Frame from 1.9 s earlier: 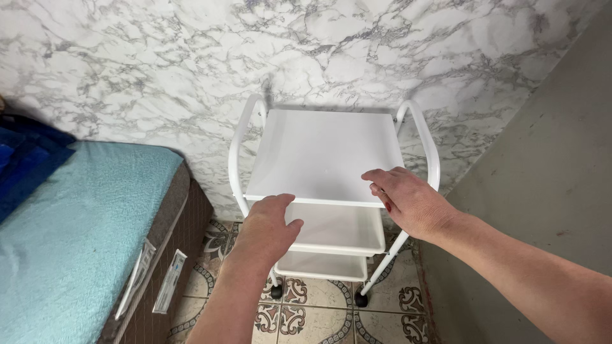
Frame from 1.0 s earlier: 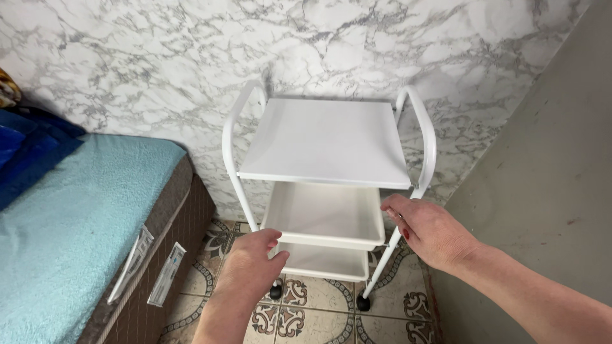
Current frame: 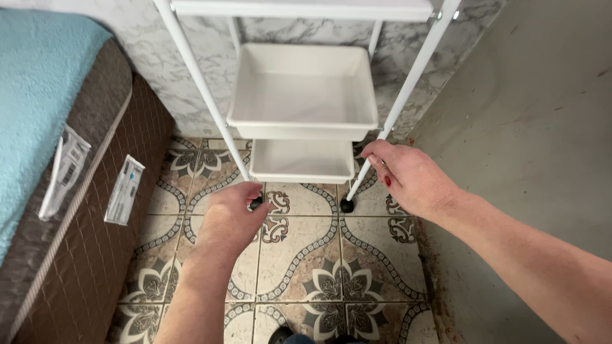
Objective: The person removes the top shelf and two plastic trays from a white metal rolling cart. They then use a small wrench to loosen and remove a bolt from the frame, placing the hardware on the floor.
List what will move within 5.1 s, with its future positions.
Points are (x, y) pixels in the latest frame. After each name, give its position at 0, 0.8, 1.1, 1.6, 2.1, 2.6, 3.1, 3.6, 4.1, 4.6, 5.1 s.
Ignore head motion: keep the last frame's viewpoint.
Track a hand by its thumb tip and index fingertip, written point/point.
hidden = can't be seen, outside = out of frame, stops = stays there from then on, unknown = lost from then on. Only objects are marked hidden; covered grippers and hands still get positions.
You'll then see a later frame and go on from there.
flat white shelf panel: (301, 7) (301, 7) (301, 7) (301, 7) (301, 7) (301, 7) (301, 7) (301, 7) (301, 7) (301, 7) outside
left hand: (268, 205)/(258, 186) (258, 170)/(251, 150) (233, 99)/(226, 78) (169, 45)/(176, 63) (140, 35)/outside (277, 8)/outside (352, 2)/outside outside outside outside/(227, 8) outside
right hand: (380, 168)/(368, 155) (390, 123)/(384, 116) (475, 32)/(436, 17) outside outside outside outside outside outside outside outside

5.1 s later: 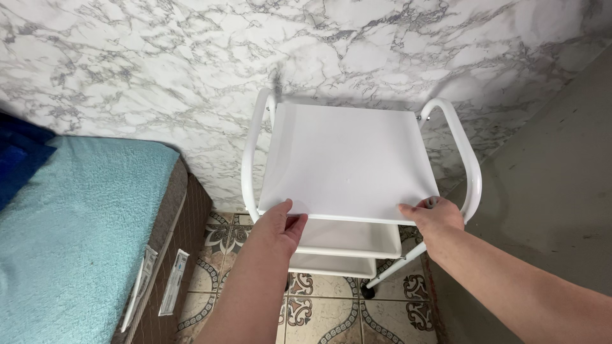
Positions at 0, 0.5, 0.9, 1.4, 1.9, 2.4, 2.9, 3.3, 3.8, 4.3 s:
flat white shelf panel: (347, 161) (344, 152) (333, 109) (322, 231) outside outside outside outside outside outside
left hand: (289, 200)/(292, 204) (287, 170)/(289, 176) (236, 152)/(242, 156) (150, 252)/(170, 223) outside outside outside outside outside outside
right hand: (399, 209)/(419, 215) (407, 209)/(425, 216) (420, 199)/(421, 212) (436, 218)/(439, 218) outside outside outside outside outside outside

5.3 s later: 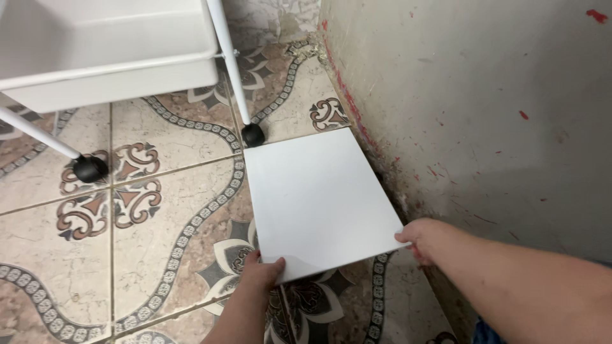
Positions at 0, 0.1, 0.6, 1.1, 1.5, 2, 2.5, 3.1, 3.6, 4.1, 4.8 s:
flat white shelf panel: (318, 199) (321, 202) (319, 198) (318, 205) (316, 209) (273, 176) stops
left hand: (283, 259)/(262, 251) (286, 263)/(265, 235) (301, 281)/(253, 242) (292, 287)/(256, 254) (302, 289)/(264, 259) (264, 276)/(215, 237) unknown
right hand: (397, 235)/(402, 239) (399, 235)/(404, 234) (404, 239)/(403, 240) (410, 240)/(408, 244) (405, 241)/(404, 247) (377, 189)/(349, 169) unknown

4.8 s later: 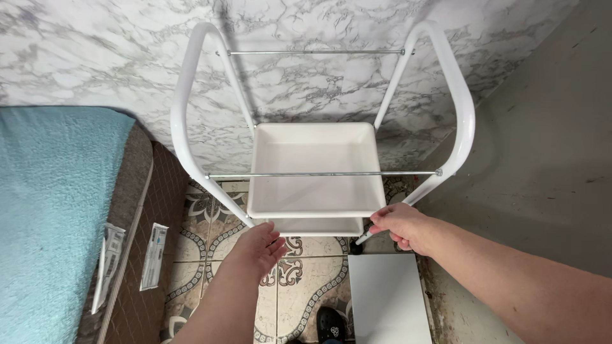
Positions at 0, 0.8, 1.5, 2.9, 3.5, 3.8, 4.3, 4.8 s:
white plastic tray: (316, 169) (316, 176) (312, 171) (307, 204) (300, 254) (304, 307) outside outside
left hand: (271, 224)/(271, 227) (284, 211)/(289, 215) (291, 184)/(289, 190) (256, 214)/(251, 179) (237, 266)/(246, 219) (229, 327)/(237, 262) outside outside
right hand: (378, 221)/(376, 224) (381, 214)/(376, 213) (379, 195)/(391, 197) (372, 234)/(370, 249) (384, 319)/(377, 312) outside outside outside

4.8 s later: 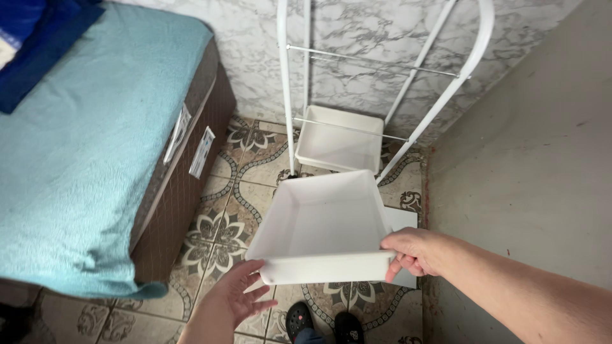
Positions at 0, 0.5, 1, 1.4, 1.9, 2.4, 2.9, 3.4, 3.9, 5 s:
white plastic tray: (323, 227) (292, 232) (263, 210) (248, 191) (250, 186) (253, 177) (256, 165) (261, 157) (259, 151) (263, 155)
left hand: (257, 264)/(256, 267) (294, 256)/(288, 270) (271, 228)/(262, 237) (248, 215)/(250, 221) (239, 216)/(258, 215) (268, 208)/(247, 209) (268, 198)/(247, 196) (273, 185)/(261, 183) (273, 175)/(274, 176) (320, 153)/(321, 154)
right hand: (387, 247)/(383, 260) (340, 250)/(344, 256) (291, 227)/(291, 233) (273, 218)/(272, 219) (271, 217)/(271, 221) (277, 220)/(276, 204) (284, 213)/(281, 201) (294, 211)/(290, 201) (297, 211)/(294, 203) (325, 173)/(325, 172)

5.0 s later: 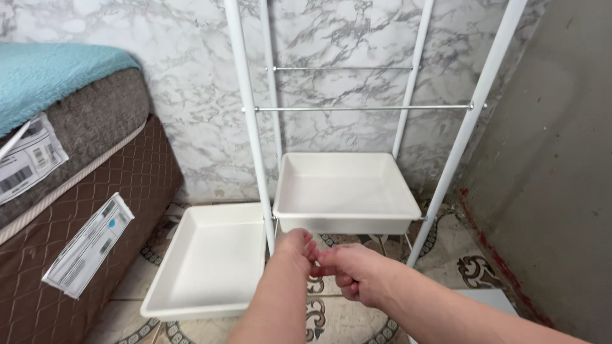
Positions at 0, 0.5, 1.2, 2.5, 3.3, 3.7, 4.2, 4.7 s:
white plastic tray: (344, 189) (344, 189) (354, 188) (359, 177) (370, 173) (372, 209) (391, 244) (392, 274)
left hand: (305, 229)/(307, 231) (325, 207)/(306, 196) (324, 214)/(296, 198) (334, 187)/(323, 182) (327, 205)/(335, 201) (320, 237)/(335, 231) (344, 274)/(332, 260) (339, 293)/(324, 271)
right hand: (322, 259)/(322, 258) (383, 217)/(378, 214) (426, 222)/(426, 228) (409, 201)/(403, 191) (417, 207)/(417, 202) (425, 248)/(423, 238) (454, 289)/(441, 257) (489, 308)/(468, 263)

